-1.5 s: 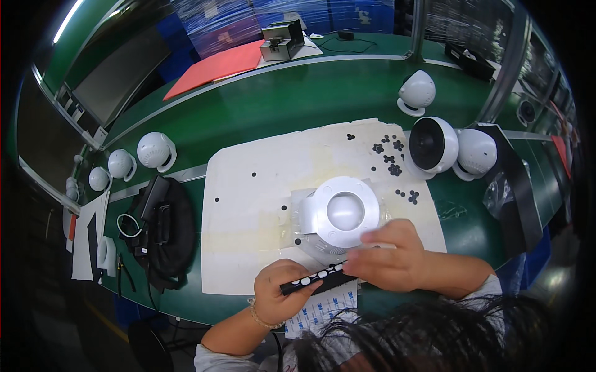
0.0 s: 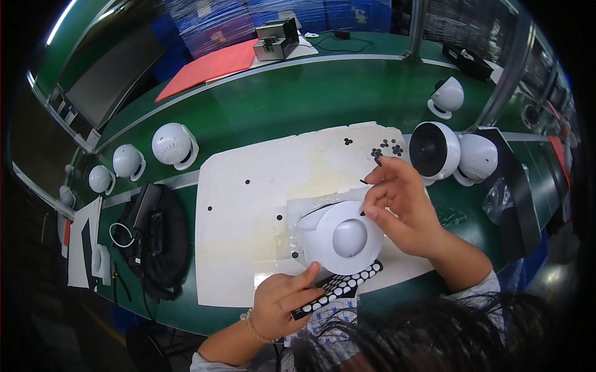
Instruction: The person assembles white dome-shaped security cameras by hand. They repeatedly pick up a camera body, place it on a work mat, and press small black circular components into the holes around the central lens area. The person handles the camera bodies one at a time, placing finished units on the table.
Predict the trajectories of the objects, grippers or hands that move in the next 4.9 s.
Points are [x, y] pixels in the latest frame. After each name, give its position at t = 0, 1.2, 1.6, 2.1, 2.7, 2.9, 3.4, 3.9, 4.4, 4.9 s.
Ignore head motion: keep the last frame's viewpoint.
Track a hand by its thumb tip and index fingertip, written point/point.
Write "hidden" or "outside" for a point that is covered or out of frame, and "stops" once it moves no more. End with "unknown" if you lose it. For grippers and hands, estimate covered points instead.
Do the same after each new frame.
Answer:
white dome camera: [341, 238] [321, 243] [322, 244] [322, 245] [329, 242] [331, 243] [335, 242] [339, 240] [384, 101] [387, 99]
white dome camera: [174, 145] [174, 145] [174, 145] [174, 145] [174, 145] [174, 145] [174, 145] [174, 145] [174, 145] [302, 93]
left hand: [311, 302]/[319, 289] [312, 307]/[323, 288] [313, 302]/[322, 286] [312, 295]/[318, 284] [318, 293]/[317, 285] [324, 293]/[315, 289] [320, 292]/[315, 286] [321, 293]/[315, 287] [316, 311]/[325, 293] [319, 306]/[334, 286]
right hand: [374, 214]/[375, 160] [342, 221]/[339, 177] [355, 246]/[346, 232] [349, 267]/[350, 264] [352, 291]/[348, 273] [350, 293]/[348, 292] [376, 254]/[375, 248] [380, 251]/[377, 224] [373, 123]/[375, 117] [310, 126]/[318, 118]

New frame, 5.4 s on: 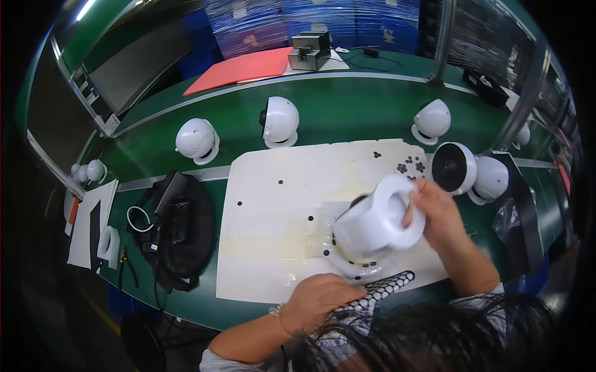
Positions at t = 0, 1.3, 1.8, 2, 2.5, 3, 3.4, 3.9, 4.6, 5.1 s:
white dome camera: [378, 221] [380, 233] [380, 233] [380, 233] [379, 235] [377, 238] [373, 235] [365, 237] [372, 236] [377, 237]
black adhesive pad sheet: [380, 290] [358, 284] [366, 280] [359, 283] [377, 280] [375, 283] [372, 283] [368, 286] stops
left hand: [346, 307]/[363, 289] [343, 291]/[333, 287] [348, 292]/[340, 289] [348, 290]/[339, 288] [351, 300]/[358, 283] [343, 303]/[355, 286] [339, 307]/[356, 284] [341, 305]/[357, 282] [342, 293]/[356, 283] [347, 294]/[358, 280]
right hand: [413, 190]/[406, 189] [396, 282]/[392, 282] [390, 307]/[387, 310] [389, 297]/[390, 275] [410, 216]/[425, 167] [403, 218]/[416, 184] [386, 227]/[383, 195] [386, 242]/[375, 228] [387, 268]/[384, 263] [377, 297]/[373, 292]

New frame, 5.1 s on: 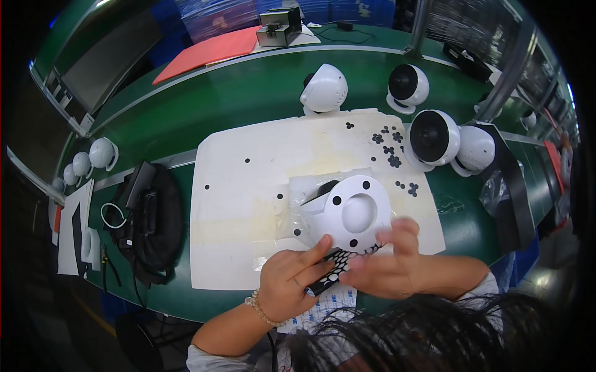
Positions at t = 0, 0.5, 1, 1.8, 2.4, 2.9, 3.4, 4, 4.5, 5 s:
white dome camera: [348, 214] [352, 211] [353, 211] [324, 104] [460, 68] stops
white dome camera: [407, 87] [407, 87] [407, 87] [407, 87] [407, 87] [461, 89] [551, 103] [486, 177] [481, 174] [481, 174]
white dome camera: [324, 89] [324, 89] [324, 89] [324, 89] [324, 89] [420, 92] [416, 37] [291, 142] [372, 182] [329, 207]
black adhesive pad sheet: [337, 266] [334, 267] [345, 265] [352, 265] [322, 252] [326, 259] [330, 266] [330, 266] [330, 266] [339, 285]
left hand: [321, 278]/[330, 263] [321, 275]/[328, 264] [319, 276]/[327, 264] [319, 290]/[332, 269] [315, 247]/[288, 210] [425, 92]/[414, 60] [430, 45]/[408, 9] [307, 226]/[218, 80] [315, 248]/[288, 155] [302, 295]/[305, 283]
right hand: [352, 282]/[345, 277] [353, 275]/[351, 278] [385, 229]/[386, 225] [346, 108]/[339, 105] [416, 74]/[409, 67] [449, 93]/[457, 76] [550, 123]/[548, 87] [496, 173]/[506, 151] [394, 215]/[411, 125] [341, 233]/[307, 206]

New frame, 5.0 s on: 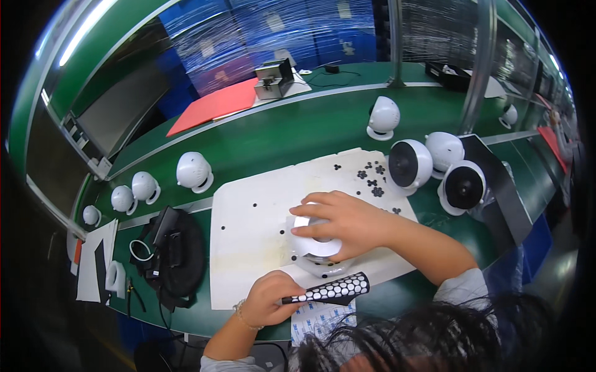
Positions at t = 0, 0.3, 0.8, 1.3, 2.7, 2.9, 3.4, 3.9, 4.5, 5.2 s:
white dome camera: [318, 234] [328, 231] [328, 231] [328, 231] [328, 231] [328, 231] [329, 238] [327, 238] [318, 239] [323, 233]
black adhesive pad sheet: [331, 291] [334, 283] [329, 279] [324, 285] [326, 287] [338, 274] stops
left hand: [303, 301]/[303, 290] [313, 292]/[312, 277] [310, 276]/[298, 261] [322, 284]/[317, 275] [321, 291]/[327, 277] [317, 284]/[320, 266] [319, 298]/[326, 275] [316, 294]/[324, 274] [315, 290]/[325, 272] [319, 291]/[326, 270]
right hand: [329, 253]/[299, 234] [344, 260]/[318, 221] [350, 277]/[341, 252] [342, 279]/[337, 264] [341, 296]/[328, 288] [354, 243]/[348, 221] [345, 214]/[339, 174] [352, 209]/[339, 187] [328, 232]/[313, 217] [343, 255]/[345, 251]

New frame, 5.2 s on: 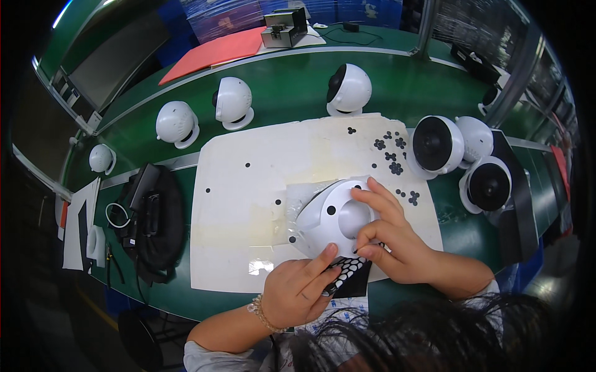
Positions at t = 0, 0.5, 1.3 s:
left hand: [321, 289]/[336, 267] [316, 283]/[334, 266] [323, 275]/[332, 263]
right hand: [360, 252]/[364, 248] [373, 262]/[370, 248] [344, 292]/[339, 289]

